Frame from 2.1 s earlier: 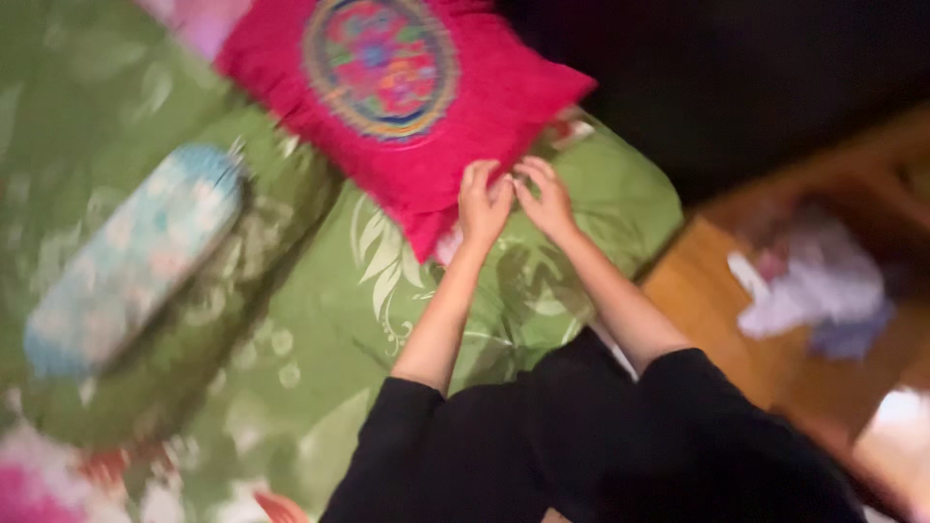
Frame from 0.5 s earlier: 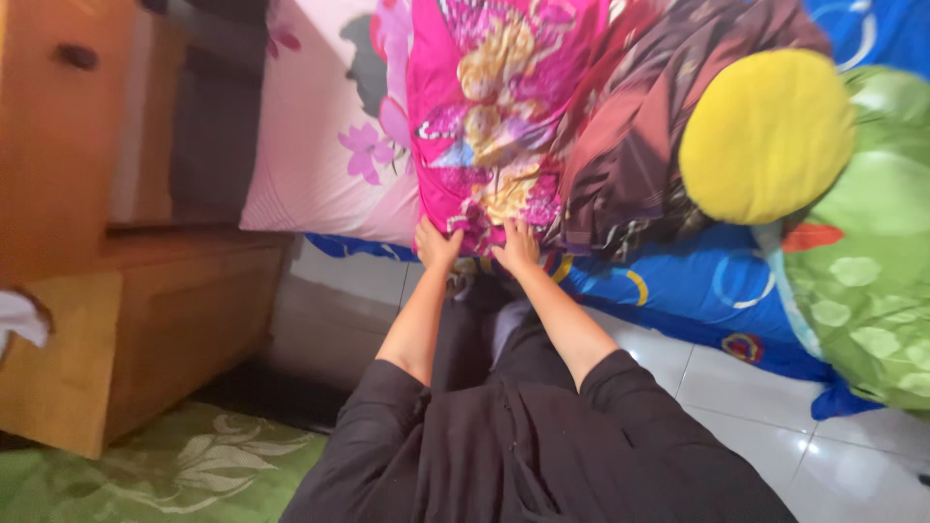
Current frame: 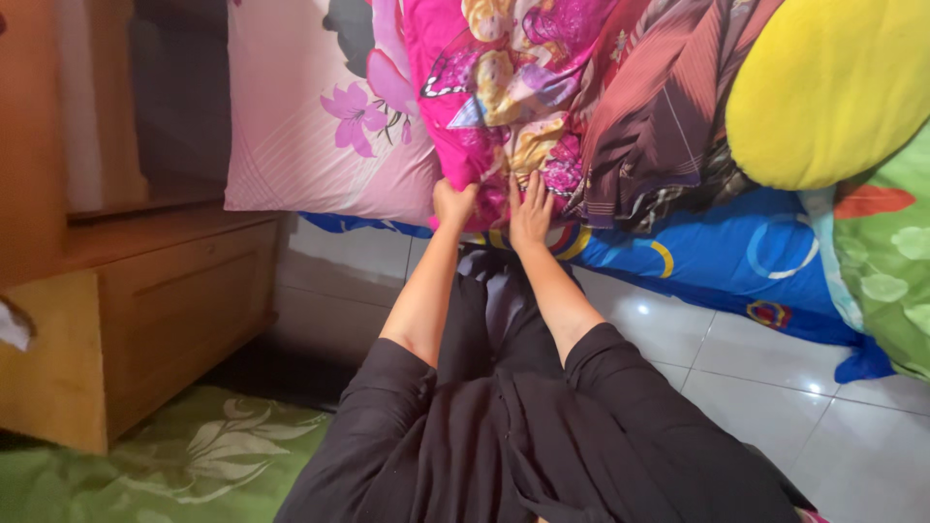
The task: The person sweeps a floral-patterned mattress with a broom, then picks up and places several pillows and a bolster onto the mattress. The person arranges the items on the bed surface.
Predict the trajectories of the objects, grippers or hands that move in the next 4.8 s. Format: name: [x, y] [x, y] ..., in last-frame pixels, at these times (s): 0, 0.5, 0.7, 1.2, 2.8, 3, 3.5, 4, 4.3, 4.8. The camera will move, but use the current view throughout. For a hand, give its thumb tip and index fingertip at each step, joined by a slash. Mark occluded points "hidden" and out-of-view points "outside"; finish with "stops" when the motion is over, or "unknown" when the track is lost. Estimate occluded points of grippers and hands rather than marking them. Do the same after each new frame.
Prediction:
hot pink fairy-print pillow: [501, 87] [498, 165] [447, 321] outside outside outside outside outside outside outside
left hand: [477, 178]/[458, 176] [457, 161]/[455, 141] [188, 325]/[234, 319] outside outside outside outside unknown
right hand: [518, 201]/[516, 163] [560, 244]/[597, 200] [489, 404]/[484, 343] outside outside outside outside outside outside outside

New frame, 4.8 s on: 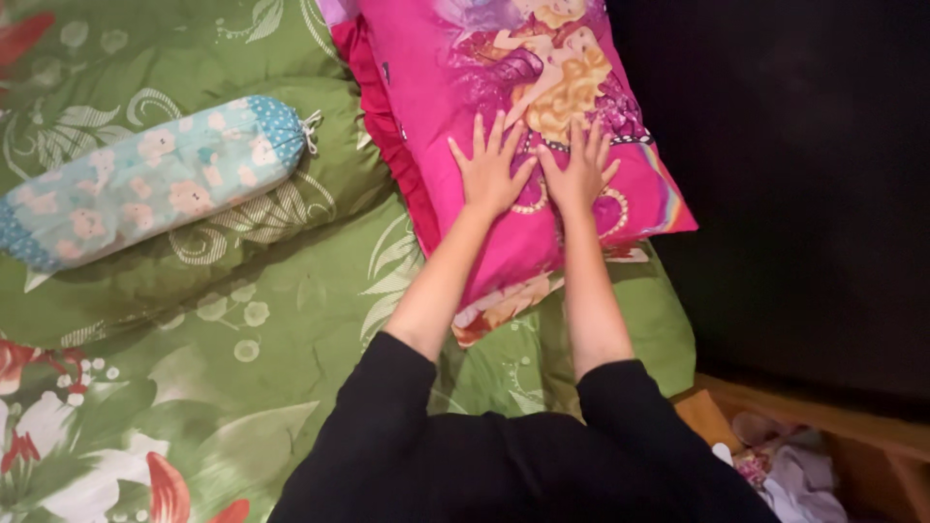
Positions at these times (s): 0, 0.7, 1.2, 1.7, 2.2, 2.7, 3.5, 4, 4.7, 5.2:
left hand: [532, 163]/[518, 125] [506, 441]/[512, 409] outside outside outside outside outside outside outside outside
right hand: [538, 151]/[575, 119] [531, 404]/[548, 386] outside outside outside outside outside outside outside outside

